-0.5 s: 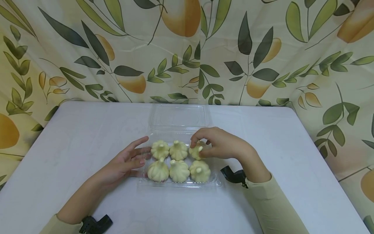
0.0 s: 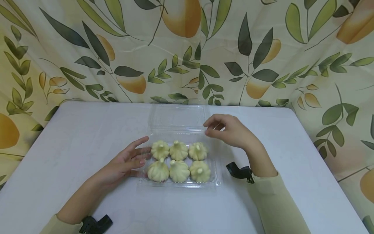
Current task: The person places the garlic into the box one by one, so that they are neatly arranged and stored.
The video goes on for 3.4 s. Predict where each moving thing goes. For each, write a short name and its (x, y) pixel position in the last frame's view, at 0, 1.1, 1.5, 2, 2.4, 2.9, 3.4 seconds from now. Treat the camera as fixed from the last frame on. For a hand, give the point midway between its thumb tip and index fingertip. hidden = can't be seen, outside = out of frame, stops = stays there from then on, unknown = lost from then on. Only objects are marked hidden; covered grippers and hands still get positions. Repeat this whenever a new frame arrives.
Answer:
left hand: (153, 149) (154, 150) (153, 149) (149, 140) (153, 146) (148, 159) (151, 179)
right hand: (211, 130) (217, 121) (219, 123) (226, 143) (226, 154) (221, 181) (222, 176)

